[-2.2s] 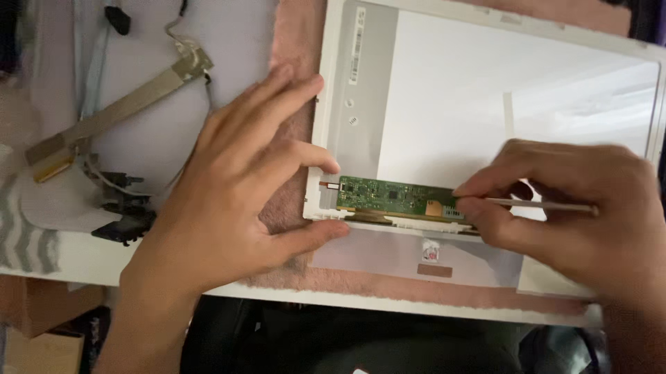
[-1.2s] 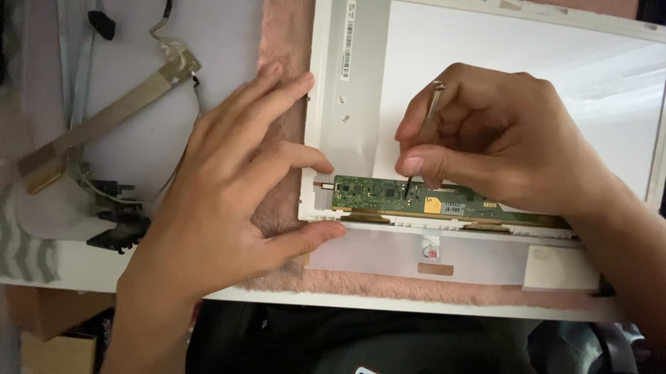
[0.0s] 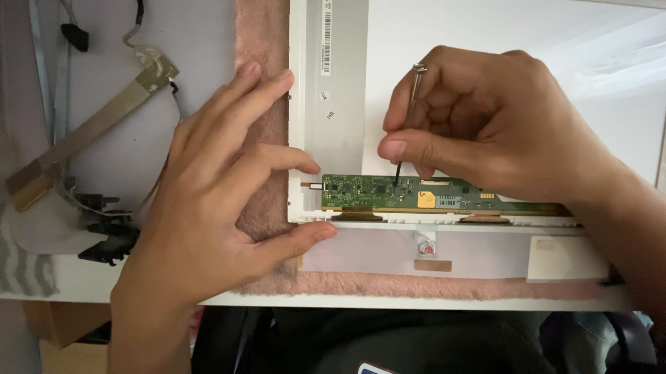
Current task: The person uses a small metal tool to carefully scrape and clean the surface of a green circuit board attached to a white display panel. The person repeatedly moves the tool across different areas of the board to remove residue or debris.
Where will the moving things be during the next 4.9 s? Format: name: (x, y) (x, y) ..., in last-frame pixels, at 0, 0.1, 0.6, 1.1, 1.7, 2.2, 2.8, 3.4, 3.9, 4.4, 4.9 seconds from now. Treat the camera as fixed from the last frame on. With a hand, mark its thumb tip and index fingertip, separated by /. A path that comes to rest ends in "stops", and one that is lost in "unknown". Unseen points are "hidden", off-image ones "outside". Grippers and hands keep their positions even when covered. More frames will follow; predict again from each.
small metal precision screwdriver: (408, 126) (409, 125) (414, 127) (427, 111) (416, 129) (416, 128) (418, 133) (417, 125) (416, 130) stops
left hand: (336, 227)/(311, 171) (336, 226)/(312, 173) (335, 227)/(310, 171) (338, 227)/(313, 176) (331, 222)/(315, 196) (329, 223)/(316, 203) (328, 224)/(314, 201) (328, 221)/(316, 199) (331, 223)/(317, 200) (331, 222)/(319, 204) (328, 225)/(330, 206)
right hand: (381, 153)/(401, 135) (380, 153)/(402, 135) (381, 152)/(411, 139) (393, 142)/(419, 123) (387, 152)/(408, 143) (387, 154)/(407, 145) (384, 157)/(413, 145) (383, 153)/(413, 147) (384, 154)/(415, 146) (384, 154)/(414, 146) (391, 156)/(412, 148)

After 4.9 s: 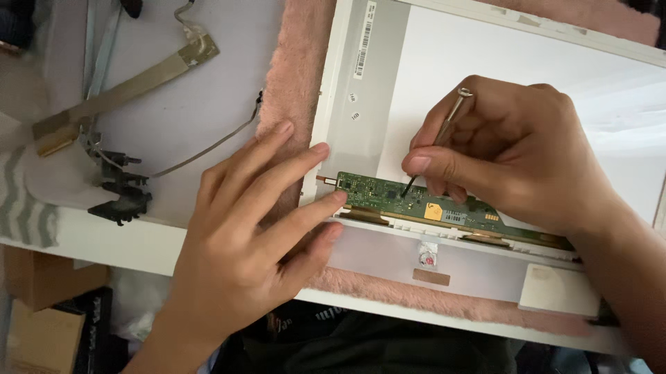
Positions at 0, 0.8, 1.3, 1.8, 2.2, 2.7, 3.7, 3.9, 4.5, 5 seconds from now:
small metal precision screwdriver: (435, 144) (432, 147) (432, 145) (432, 145) (434, 145) (433, 149) (461, 235) (468, 233) (468, 228) (467, 225)
right hand: (406, 164)/(427, 159) (399, 167)/(429, 163) (408, 168)/(422, 157) (404, 168)/(424, 159) (404, 169)/(423, 161) (402, 170)/(421, 164) (421, 217)/(424, 210) (423, 211)/(431, 212) (426, 202)/(433, 209) (423, 205)/(432, 209)

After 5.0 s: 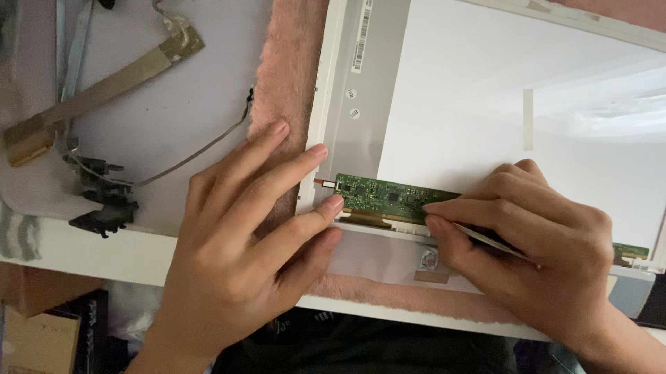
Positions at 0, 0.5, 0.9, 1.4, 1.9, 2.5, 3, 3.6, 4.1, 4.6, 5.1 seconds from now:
small metal precision screwdriver: (476, 235) (476, 235) (476, 235) (479, 233) (478, 232) (476, 236) (484, 240) (480, 239) (484, 237) (478, 226) (484, 222)
right hand: (429, 213)/(438, 217) (430, 212)/(438, 216) (427, 213)/(437, 219) (431, 211)/(439, 215) (431, 211)/(438, 214) (428, 211)/(440, 220) (433, 213)/(445, 222) (429, 215)/(441, 224) (432, 216)/(444, 222) (433, 204)/(439, 207) (440, 199)/(444, 204)

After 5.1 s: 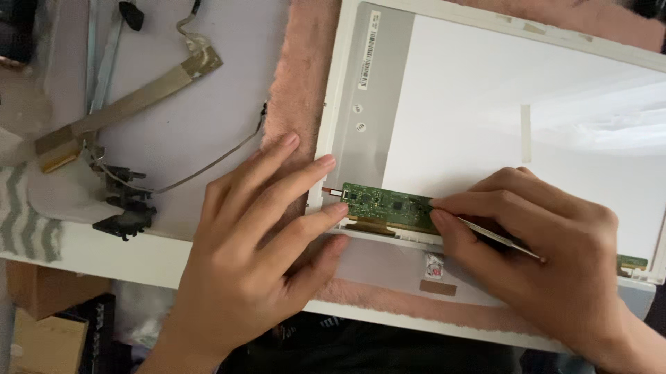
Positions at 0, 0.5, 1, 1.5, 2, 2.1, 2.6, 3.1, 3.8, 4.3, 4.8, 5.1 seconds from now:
small metal precision screwdriver: (481, 230) (501, 200) (517, 175) (485, 208) (483, 210) (483, 212) (486, 213) (485, 214) (485, 215) (481, 217) stops
left hand: (344, 231)/(342, 214) (339, 231)/(337, 216) (338, 234)/(337, 222) stops
right hand: (439, 208)/(442, 213) (457, 196)/(459, 193) (488, 170)/(470, 180) (453, 199)/(488, 204) (447, 197)/(481, 201) (447, 197)/(480, 201) (450, 197)/(487, 202) (449, 199)/(482, 202) (447, 203)/(481, 203) (444, 205)/(480, 207) stops

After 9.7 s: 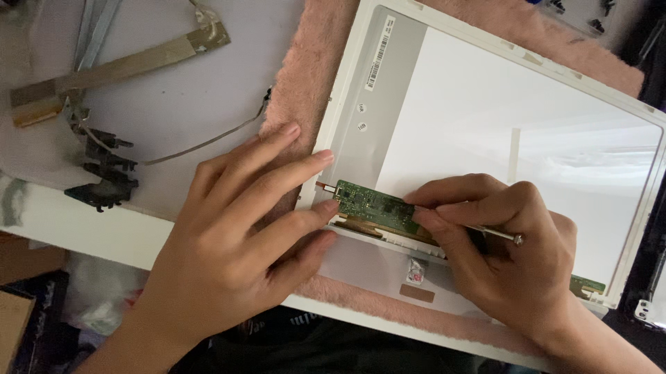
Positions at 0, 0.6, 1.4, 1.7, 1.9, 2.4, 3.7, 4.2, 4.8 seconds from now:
small metal precision screwdriver: (461, 223) (460, 224) (460, 225) (458, 225) (457, 225) (458, 225) (456, 225) (456, 226) (486, 198)
right hand: (425, 211)/(462, 219) (423, 213)/(459, 219) (423, 214)/(458, 220) (422, 214)/(456, 220) (421, 213)/(458, 221) (422, 214)/(454, 222) (419, 214)/(454, 224) (419, 216)/(451, 224) (454, 192)/(494, 198)

